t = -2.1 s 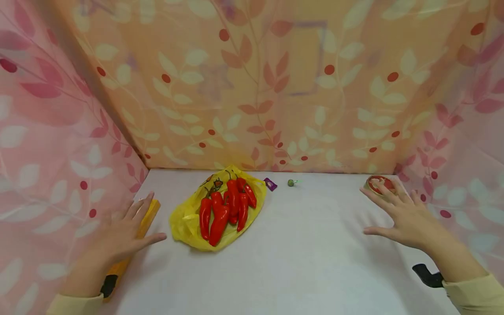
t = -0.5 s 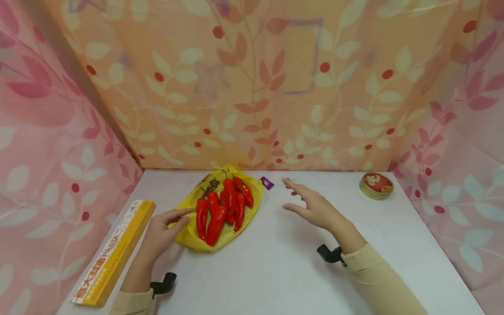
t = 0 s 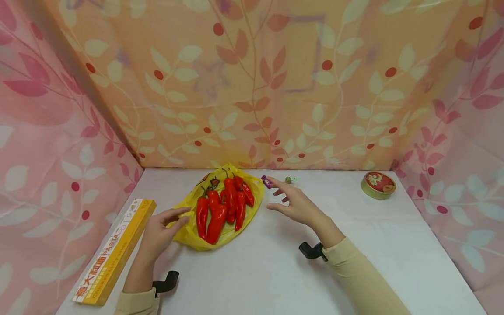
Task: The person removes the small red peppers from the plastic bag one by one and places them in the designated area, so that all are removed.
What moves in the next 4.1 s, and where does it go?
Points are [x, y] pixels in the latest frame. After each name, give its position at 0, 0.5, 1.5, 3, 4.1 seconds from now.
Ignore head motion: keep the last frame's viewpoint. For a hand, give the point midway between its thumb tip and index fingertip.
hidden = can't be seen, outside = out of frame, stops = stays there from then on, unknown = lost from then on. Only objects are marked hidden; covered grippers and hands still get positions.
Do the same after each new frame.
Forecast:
small red pepper: [240, 210] [240, 210] [240, 209] [254, 208] [305, 209]
right hand: [265, 192] [250, 193] [234, 200] [250, 192] [300, 194]

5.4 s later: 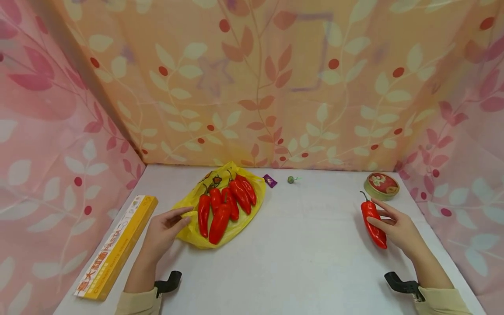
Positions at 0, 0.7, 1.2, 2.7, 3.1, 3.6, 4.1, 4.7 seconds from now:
small red pepper: [373, 224] [388, 233] [391, 234] [396, 233] stops
right hand: [371, 209] [384, 219] [387, 218] [332, 195] [307, 197] [268, 202] [238, 205] [219, 208]

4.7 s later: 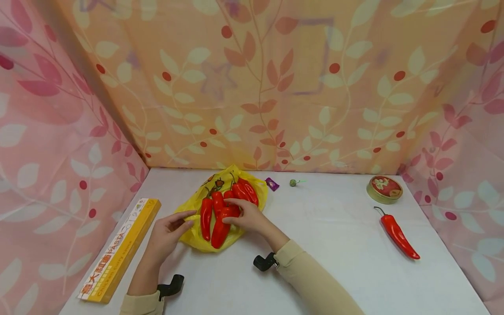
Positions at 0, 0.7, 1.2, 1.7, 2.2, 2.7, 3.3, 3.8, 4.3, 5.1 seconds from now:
small red pepper: [221, 227] [226, 225] [253, 217] [293, 211] [320, 221] [355, 227] [379, 236] [383, 237] [382, 237] hidden
right hand: [221, 211] [224, 204] [251, 194] [290, 188] [319, 204] [352, 210] [377, 220] [381, 224] [380, 226] [342, 204]

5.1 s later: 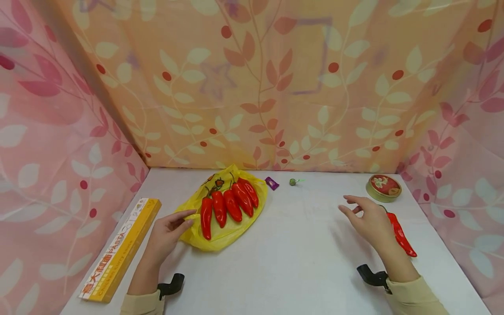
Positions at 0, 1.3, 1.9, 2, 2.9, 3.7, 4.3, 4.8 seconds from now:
small red pepper: [243, 199] [243, 199] [242, 200] [242, 200] [245, 207] [268, 213] [294, 209] [328, 214]
right hand: [342, 203] [251, 191] [234, 191] [234, 191] [238, 194] [262, 202] [289, 196] [326, 200]

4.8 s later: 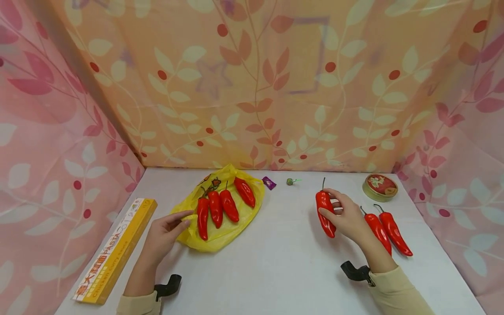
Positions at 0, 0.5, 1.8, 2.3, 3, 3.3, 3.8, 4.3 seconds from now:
small red pepper: [325, 214] [348, 222] [363, 234] stops
right hand: [322, 200] [345, 208] [358, 222] [339, 209] [294, 196] [275, 193] [242, 189] [234, 184]

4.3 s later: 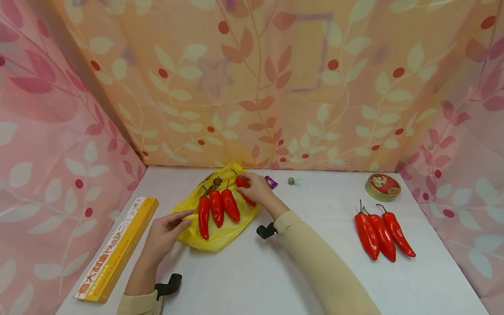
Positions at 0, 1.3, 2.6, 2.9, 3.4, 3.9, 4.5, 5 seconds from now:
small red pepper: [246, 191] [251, 206] [306, 215] [321, 219] [349, 231] [354, 234] [354, 235] [352, 237]
right hand: [235, 183] [244, 195] [301, 200] [317, 206] [343, 216] [348, 220] [346, 222] [336, 203]

